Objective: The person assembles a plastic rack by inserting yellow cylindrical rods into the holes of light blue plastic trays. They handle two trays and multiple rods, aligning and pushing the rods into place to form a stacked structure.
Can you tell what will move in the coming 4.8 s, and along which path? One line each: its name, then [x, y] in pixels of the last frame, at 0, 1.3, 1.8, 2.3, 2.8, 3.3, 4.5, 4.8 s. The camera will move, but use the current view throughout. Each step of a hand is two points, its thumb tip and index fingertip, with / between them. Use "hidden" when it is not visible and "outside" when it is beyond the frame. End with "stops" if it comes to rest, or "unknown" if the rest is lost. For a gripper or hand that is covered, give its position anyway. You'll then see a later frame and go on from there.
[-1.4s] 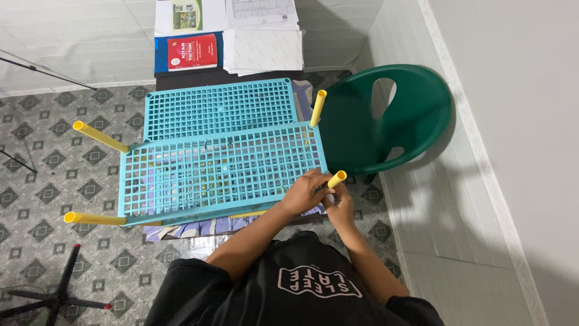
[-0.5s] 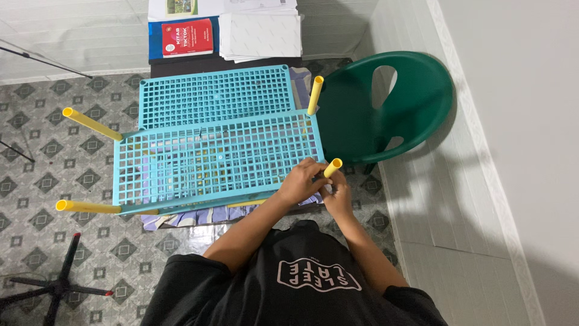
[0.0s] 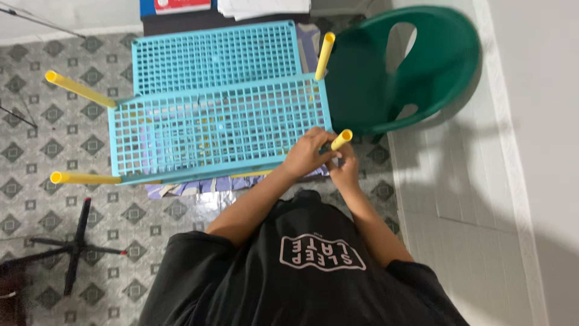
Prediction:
light blue plastic tray: [221, 128] [228, 129] [227, 131] [229, 132] [231, 132] [230, 137] [231, 151] [233, 149]
yellow plastic rod: [340, 140] [344, 145] [344, 143] [344, 144] [346, 142] [336, 137] [293, 180] [290, 180]
left hand: [338, 156]/[335, 139] [341, 160]/[338, 143] [340, 158]/[341, 142] [338, 159]/[343, 141] [346, 158]/[339, 143] [344, 154]/[336, 140] [284, 187]/[278, 180] [273, 188]/[274, 184]

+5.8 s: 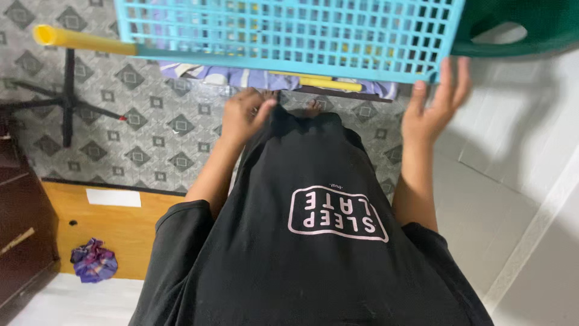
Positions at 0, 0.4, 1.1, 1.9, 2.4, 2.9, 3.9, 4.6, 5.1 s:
light blue plastic tray: [291, 27] [312, 27] [296, 49] [301, 51] [299, 51] [296, 55] [303, 50] [306, 63] [307, 47]
yellow plastic rod: [85, 42] [85, 42] [119, 94] [130, 88] [135, 91] [151, 91] [137, 97] [151, 105] [102, 116]
left hand: [273, 102]/[262, 107] [157, 92]/[162, 96] [164, 97]/[144, 78] [174, 91]/[160, 78] [185, 90]/[159, 81] [190, 104]/[164, 73] [189, 105]/[182, 86] [184, 75]/[190, 97] [152, 132]/[168, 120]
right hand: [419, 81]/[447, 58] [352, 33]/outside [244, 56]/[272, 11] [190, 99]/[170, 55] [190, 98]/[170, 55] [201, 101]/[180, 43] [202, 105]/[177, 47] [206, 106]/[188, 53] [200, 104]/[180, 50]

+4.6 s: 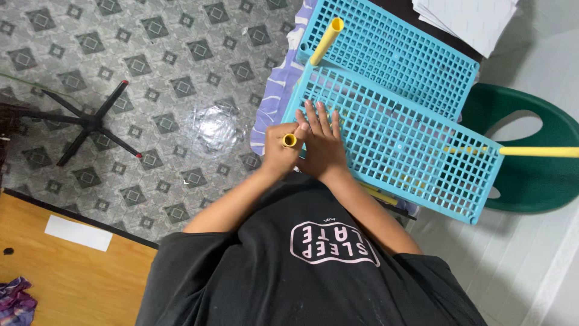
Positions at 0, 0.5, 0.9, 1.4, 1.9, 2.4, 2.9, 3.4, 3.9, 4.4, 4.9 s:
light blue plastic tray: [398, 146] [403, 135] [401, 136] [402, 137] [406, 136] [406, 135] [408, 131] [408, 131] [404, 127] stops
yellow plastic rod: [289, 141] [287, 137] [282, 132] [277, 127] [277, 125] [282, 126] [279, 122] [280, 121] [277, 119] [277, 117] [270, 115]
left hand: [306, 127]/[295, 144] [284, 163]/[291, 157] [302, 138]/[277, 141] [300, 122]/[289, 134] [301, 127]/[281, 133] [296, 132]/[296, 119] [291, 131]/[283, 121] [287, 131]/[288, 121] [292, 128]/[282, 123] [290, 128]/[280, 120] [281, 128]/[282, 117]
right hand: [290, 154]/[300, 111] [290, 152]/[300, 108] [288, 145]/[301, 101] [285, 146]/[300, 101] [287, 146]/[301, 98] [285, 142]/[302, 96] [285, 140]/[303, 94] [282, 141]/[303, 92] [287, 137]/[301, 92] stops

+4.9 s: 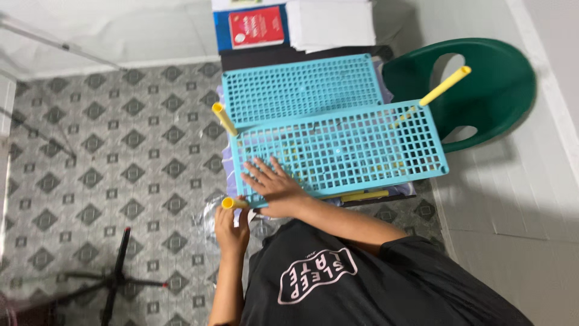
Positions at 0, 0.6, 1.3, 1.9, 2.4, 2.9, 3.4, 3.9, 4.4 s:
light blue plastic tray: [337, 151] [337, 156] [338, 163] stops
yellow plastic rod: [233, 204] [237, 207] [244, 206] [242, 208] [245, 210] [241, 207] [246, 207] [247, 208] [242, 201]

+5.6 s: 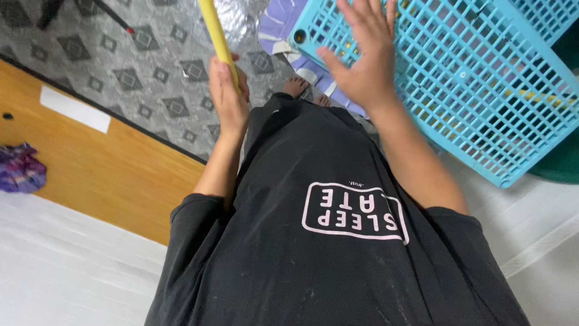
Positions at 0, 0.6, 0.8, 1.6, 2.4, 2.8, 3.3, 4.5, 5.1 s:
light blue plastic tray: [439, 68] [470, 97] stops
yellow plastic rod: [218, 38] [312, 75] [316, 71] [306, 53] [306, 53] hidden hidden hidden hidden
left hand: [222, 61]/[236, 55] [295, 79]/[295, 64] [297, 66]/[303, 55] [294, 74]/[292, 69] outside outside outside outside outside
right hand: [321, 51]/[340, 0] [505, 311]/outside outside [332, 174]/[338, 175] outside outside outside outside outside

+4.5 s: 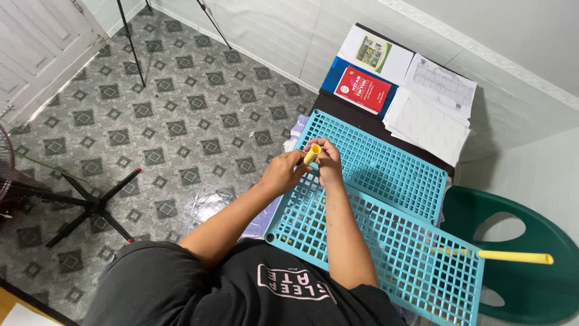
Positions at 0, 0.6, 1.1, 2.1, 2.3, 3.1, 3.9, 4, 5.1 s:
yellow plastic rod: [311, 156] [311, 153] [312, 155] [312, 153] [315, 154] [317, 153] [325, 156] stops
left hand: [311, 168]/[303, 159] [306, 169]/[307, 155] [303, 167]/[302, 163] [309, 165]/[303, 159] [311, 168]/[303, 158] [313, 168]/[308, 158] [318, 169]/[316, 159] [320, 171]/[317, 160] [322, 169]/[316, 155]
right hand: [315, 147]/[311, 144] [311, 158]/[312, 150] [299, 155]/[307, 151] [304, 157]/[310, 152] [304, 166]/[308, 153] [338, 139]/[331, 142] [343, 142]/[338, 144] [344, 144]/[339, 146] [336, 143]/[332, 146]

